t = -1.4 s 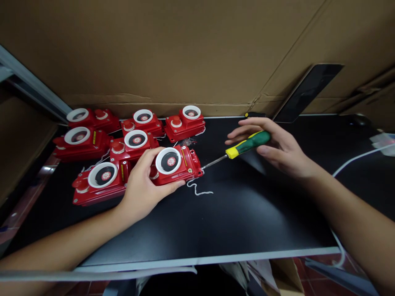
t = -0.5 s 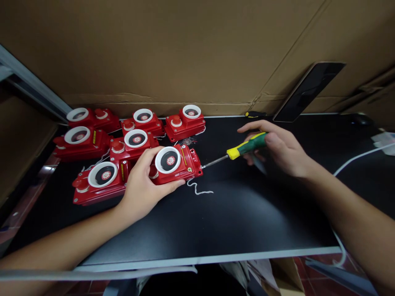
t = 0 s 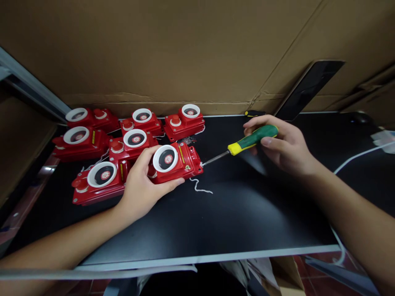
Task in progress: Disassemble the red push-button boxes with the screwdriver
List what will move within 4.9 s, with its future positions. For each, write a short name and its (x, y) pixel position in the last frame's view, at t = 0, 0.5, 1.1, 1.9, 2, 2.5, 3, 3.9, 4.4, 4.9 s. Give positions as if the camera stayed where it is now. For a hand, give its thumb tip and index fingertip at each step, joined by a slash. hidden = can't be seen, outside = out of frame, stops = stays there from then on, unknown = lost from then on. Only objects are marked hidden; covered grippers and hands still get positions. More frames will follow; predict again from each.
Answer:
green and yellow screwdriver: (241, 146) (241, 146) (239, 144) (243, 146) (239, 151) (227, 159) (238, 184) (271, 158) (226, 203) (222, 206)
short white string: (197, 187) (197, 187) (197, 187) (204, 182) (204, 187) (199, 192) (200, 194) (226, 176) (204, 213) (202, 215)
left hand: (183, 178)/(166, 152) (184, 178)/(166, 152) (183, 178)/(166, 152) (183, 182)/(185, 159) (184, 186)/(192, 171) (189, 196)/(190, 197) (189, 193)/(192, 196) (191, 196)/(193, 199) (200, 227)/(210, 225) (194, 218)/(196, 228)
right hand: (258, 140)/(247, 129) (252, 145)/(259, 137) (248, 143)/(250, 124) (249, 140)/(251, 121) (246, 144)/(247, 127) (235, 153)/(236, 138) (210, 185)/(210, 180) (236, 168)/(245, 160) (207, 224)/(209, 220) (216, 228)/(212, 219)

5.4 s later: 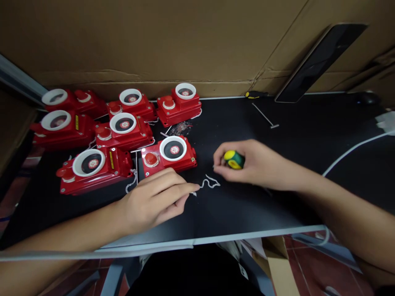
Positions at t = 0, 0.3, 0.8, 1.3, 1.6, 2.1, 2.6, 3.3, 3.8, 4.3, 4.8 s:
green and yellow screwdriver: (235, 160) (259, 123) (230, 170) (256, 113) (250, 103) (256, 125) (252, 151) (207, 156) (200, 152) (220, 127) (209, 125)
red push-button box: (169, 157) (169, 157) (169, 157) (169, 157) (169, 157) (169, 158) (176, 161) (177, 160) (178, 159) (175, 160) (173, 159)
short white string: (207, 183) (206, 184) (203, 183) (225, 118) (226, 116) (216, 113) stops
left hand: (184, 192)/(200, 191) (184, 191)/(193, 195) (185, 192)/(189, 196) (172, 189)/(188, 184) (160, 182)/(175, 187) (171, 170)/(165, 142) (179, 173)/(174, 146) (182, 172)/(178, 148) (181, 171)/(177, 147) (179, 170)/(175, 146) (179, 168)/(172, 146)
right hand: (214, 171)/(218, 169) (244, 130)/(250, 131) (213, 188)/(210, 172) (229, 118)/(229, 121) (230, 108)/(231, 107) (250, 101)/(251, 87) (235, 115)/(231, 122) unknown

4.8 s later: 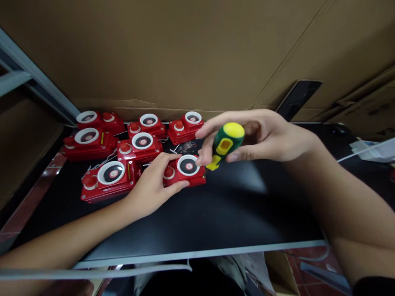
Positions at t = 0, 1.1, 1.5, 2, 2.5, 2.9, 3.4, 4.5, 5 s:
green and yellow screwdriver: (222, 146) (217, 142) (221, 140) (230, 139) (226, 138) (220, 149) (214, 169) (213, 172) (266, 143)
right hand: (223, 174)/(201, 149) (214, 168)/(203, 137) (201, 172)/(207, 150) (208, 172)/(208, 145) (208, 177)/(200, 152) (216, 163)/(214, 150) (200, 181)/(208, 176) (200, 175)/(204, 175) (235, 152)/(237, 153)

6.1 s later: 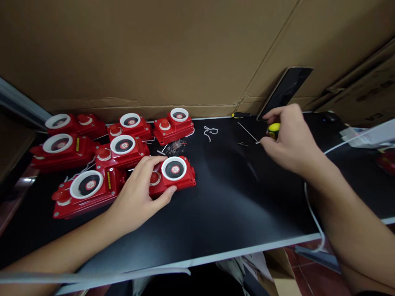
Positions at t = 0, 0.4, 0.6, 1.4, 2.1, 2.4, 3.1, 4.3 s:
green and yellow screwdriver: (273, 129) (267, 126) (251, 141) (210, 127) (208, 128) (208, 131) (217, 133) (205, 136)
left hand: (171, 183)/(168, 162) (173, 187)/(171, 163) (176, 189)/(170, 161) (180, 191)/(174, 170) stops
right hand: (261, 136)/(259, 122) (257, 126)/(279, 96) (244, 140)/(251, 125) (206, 127)/(198, 107) (204, 131)/(190, 113) (201, 137)/(192, 122) (206, 137)/(201, 127) (184, 156)/(204, 142)

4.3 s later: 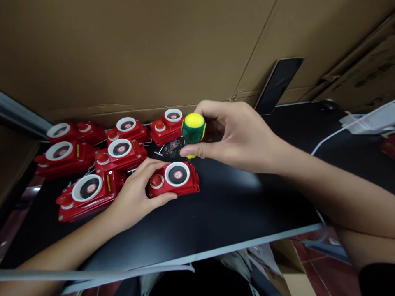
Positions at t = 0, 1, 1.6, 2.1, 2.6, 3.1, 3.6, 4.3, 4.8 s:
green and yellow screwdriver: (193, 134) (195, 136) (194, 133) (194, 132) (192, 133) (203, 132) (198, 131) (195, 139) (198, 138)
right hand: (174, 154)/(194, 140) (195, 159)/(180, 142) (170, 166)/(187, 145) (178, 153)/(187, 141) (192, 151)/(172, 131) (177, 168)/(184, 143) (193, 169)/(187, 142) (192, 181)/(185, 153) (198, 170)/(181, 146)

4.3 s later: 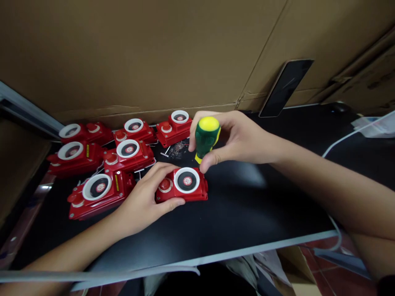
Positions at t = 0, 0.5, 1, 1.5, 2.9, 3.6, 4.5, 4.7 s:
green and yellow screwdriver: (206, 140) (209, 139) (213, 132) (213, 140) (210, 132) (204, 130) (205, 134) (203, 134)
right hand: (203, 182)/(195, 154) (210, 170)/(191, 147) (197, 171)/(198, 149) (214, 165)/(191, 144) (200, 168)/(198, 151) (196, 164)/(195, 149) (205, 165)/(190, 144) (204, 168)/(191, 152)

